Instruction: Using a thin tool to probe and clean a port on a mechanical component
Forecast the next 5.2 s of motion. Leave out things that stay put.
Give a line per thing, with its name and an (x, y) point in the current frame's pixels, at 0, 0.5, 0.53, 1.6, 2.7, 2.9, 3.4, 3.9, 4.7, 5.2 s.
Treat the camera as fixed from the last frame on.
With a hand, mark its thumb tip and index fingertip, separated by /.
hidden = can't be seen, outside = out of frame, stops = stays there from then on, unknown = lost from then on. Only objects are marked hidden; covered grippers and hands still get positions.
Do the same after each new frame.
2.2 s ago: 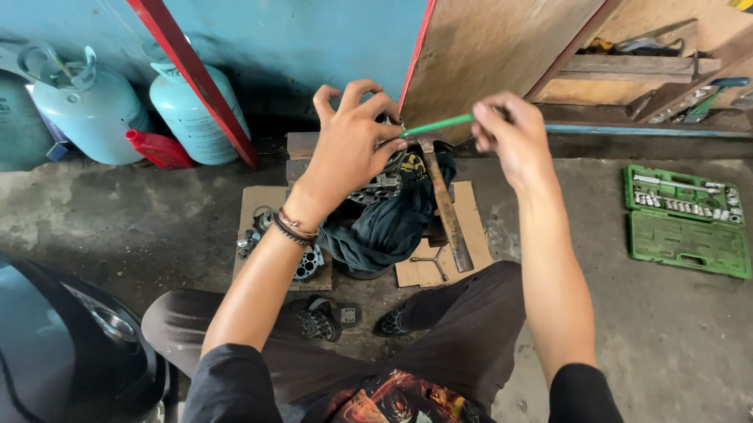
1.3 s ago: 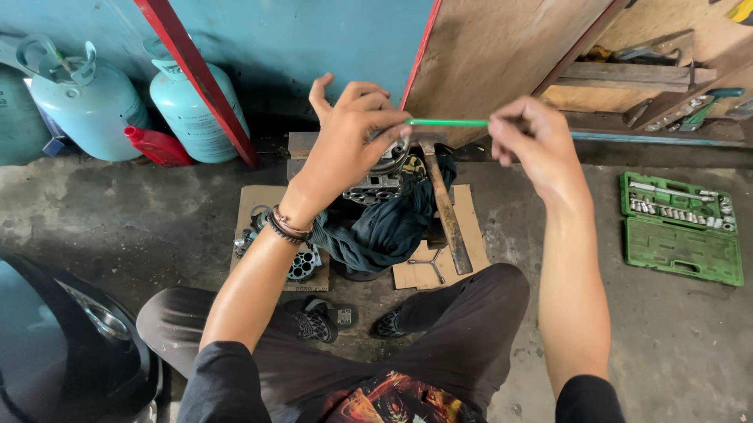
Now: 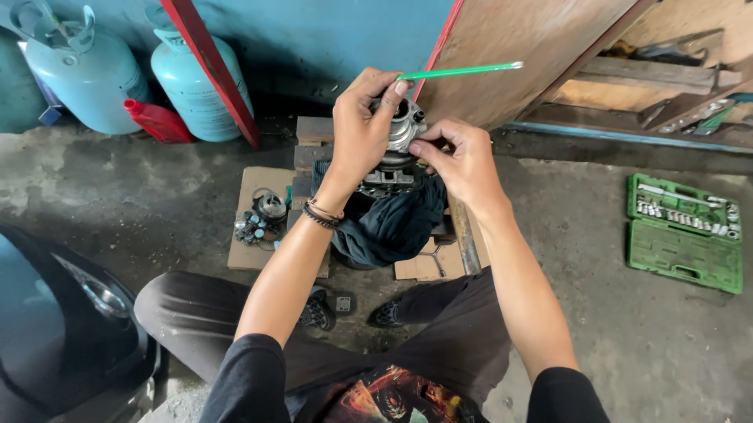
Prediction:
green L-shaped hex key: (459, 72) (463, 76) (463, 75) (461, 84) (472, 123) (479, 138) (479, 145) (471, 150) (465, 143) (457, 151)
left hand: (403, 86)/(408, 82) (407, 89)/(412, 83) (407, 89)/(412, 83) (410, 91)/(412, 86) (410, 95)/(426, 81) (410, 92)/(422, 82) (410, 94)/(423, 88) (411, 97)/(423, 87) (409, 112)/(428, 97) (425, 140)/(443, 134)
right hand: (413, 149)/(418, 150) (419, 150)/(408, 145) (419, 150)/(409, 144) (417, 154)/(412, 142) (475, 149)/(473, 149) (484, 173)/(467, 172) (484, 181)/(468, 173) (483, 186)/(472, 173) (493, 175)/(490, 157) (482, 176)/(477, 158)

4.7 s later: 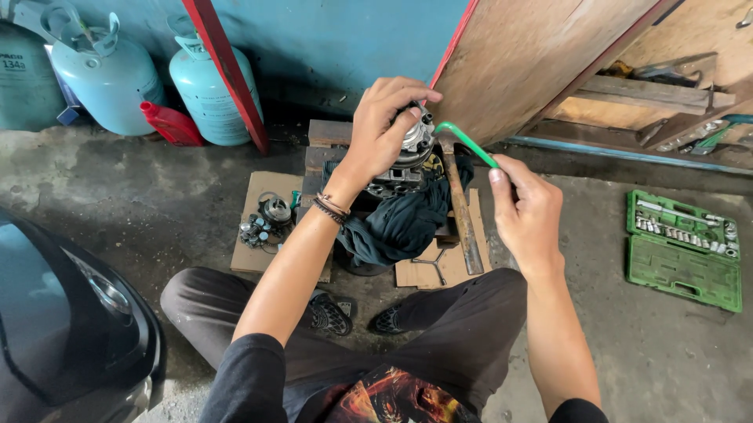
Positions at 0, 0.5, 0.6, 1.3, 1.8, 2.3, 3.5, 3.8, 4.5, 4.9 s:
green L-shaped hex key: (471, 145) (463, 152) (464, 149) (467, 148) (467, 167) (472, 123) (472, 118) (473, 140) (444, 168) (477, 128)
left hand: (420, 114)/(437, 101) (434, 141)/(451, 135) (432, 140)/(451, 134) (434, 140)/(445, 131) (423, 140)/(443, 133) (432, 138)/(440, 124) (434, 133)/(439, 121) (432, 133)/(438, 124) (423, 139)/(436, 132) (438, 136)/(442, 126)
right hand: (497, 175)/(494, 158) (486, 175)/(482, 159) (487, 173)/(482, 157) (493, 169)/(487, 152) (489, 203)/(492, 175) (502, 127)/(499, 114) (505, 113)/(499, 102) (510, 163)/(505, 150) (456, 213)/(432, 199) (522, 131)/(512, 131)

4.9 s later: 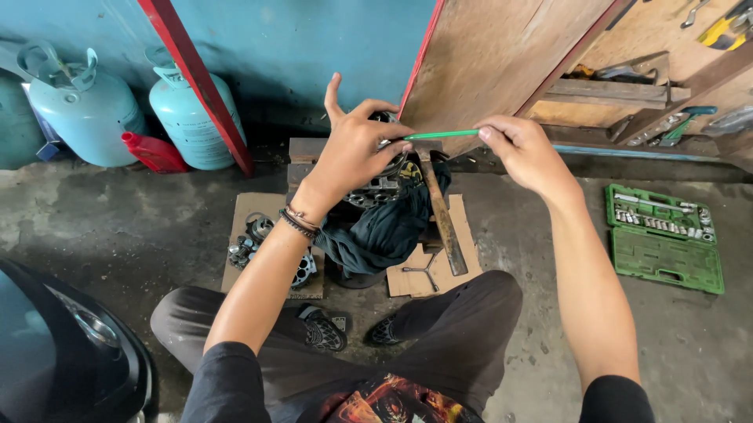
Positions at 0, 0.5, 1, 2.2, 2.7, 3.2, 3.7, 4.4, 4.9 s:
green L-shaped hex key: (445, 134) (433, 122) (416, 180) (440, 139) (438, 152) (365, 181) (419, 171) (438, 133) (419, 180)
left hand: (408, 144)/(412, 135) (404, 144)/(408, 133) (395, 151)/(406, 145) (407, 148)/(407, 139) (405, 144)/(402, 142) (405, 149)/(400, 147) (396, 142)/(402, 133) (402, 144)/(403, 140) (395, 153)/(405, 145)
right hand: (486, 135)/(479, 135) (463, 112)/(453, 112) (427, 222)/(424, 224) (471, 141)/(462, 146) (469, 160)/(465, 170) (343, 201)/(335, 200) (437, 205)/(420, 206) (471, 132)/(465, 134) (431, 217)/(425, 221)

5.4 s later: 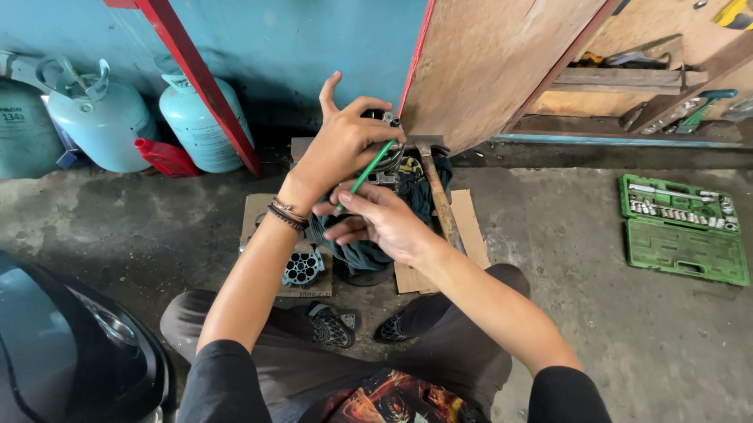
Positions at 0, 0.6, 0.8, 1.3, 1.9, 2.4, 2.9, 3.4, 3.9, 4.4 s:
green L-shaped hex key: (366, 173) (436, 138) (434, 133) (423, 165) (381, 169) (434, 140) (435, 134) (364, 176) (415, 164) (436, 133)
left hand: (389, 149)/(400, 142) (400, 138)/(402, 130) (401, 138)/(401, 133) (394, 140)/(400, 133) (383, 142)/(401, 135) (398, 137)/(403, 131) (400, 136)/(398, 132) (388, 148)/(399, 142) (395, 137)/(400, 129) (404, 139)/(401, 133)
right hand: (346, 196)/(335, 200) (472, 148)/(460, 151) (471, 135)/(464, 137) (446, 196)/(436, 200) (365, 204)/(352, 205) (471, 151)/(459, 158) (465, 136)/(459, 147) (346, 194)/(334, 196) (430, 193)/(412, 195) (472, 133)/(460, 134)

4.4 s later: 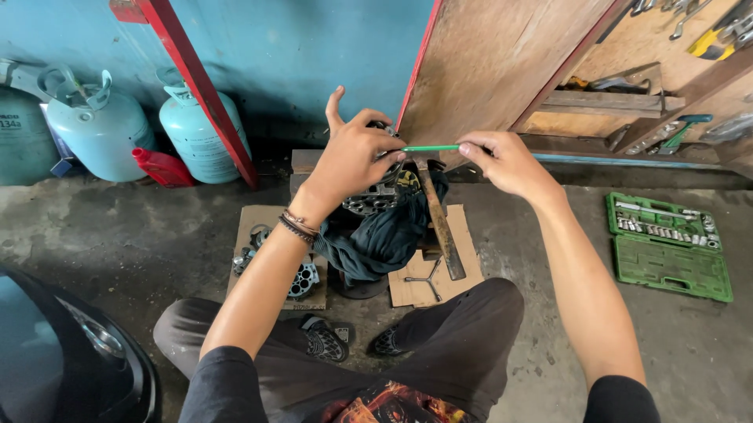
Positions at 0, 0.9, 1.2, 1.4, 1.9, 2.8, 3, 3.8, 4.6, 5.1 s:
green L-shaped hex key: (434, 148) (374, 185) (415, 183) (434, 158) (434, 146) (382, 185) (419, 177) (434, 164) (397, 191) (439, 154)
right hand: (468, 148)/(456, 149) (358, 209)/(339, 210) (429, 213)/(416, 215) (469, 171)/(457, 170) (466, 148)/(457, 146) (362, 227)/(349, 220) (440, 208)/(429, 206) (466, 175)/(462, 188) (392, 232)/(379, 229) (475, 161)/(463, 159)

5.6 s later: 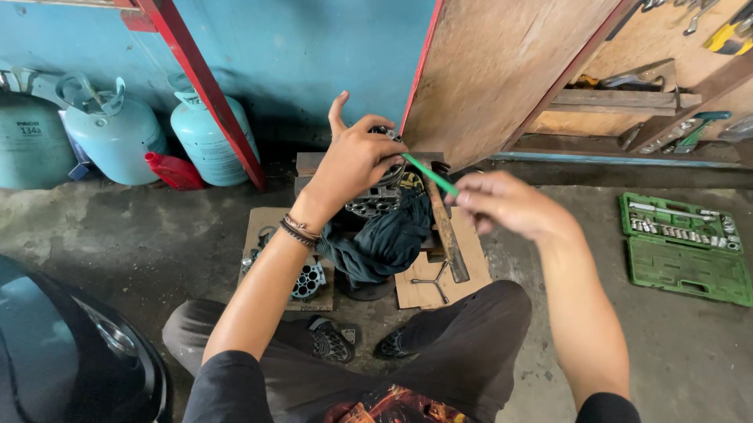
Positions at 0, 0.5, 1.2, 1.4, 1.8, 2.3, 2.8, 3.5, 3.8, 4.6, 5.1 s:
green L-shaped hex key: (433, 176) (370, 188) (440, 153) (439, 147) (438, 151) (374, 190) (420, 186) (440, 144) stops
right hand: (461, 196)/(452, 205) (344, 213)/(341, 212) (477, 151)/(469, 158) (476, 143)/(469, 150) (473, 149)/(470, 163) (354, 219)/(349, 220) (440, 216)/(427, 218) (474, 139)/(467, 148) (472, 140)/(467, 150) (468, 130)/(461, 136) (468, 130)/(458, 135)

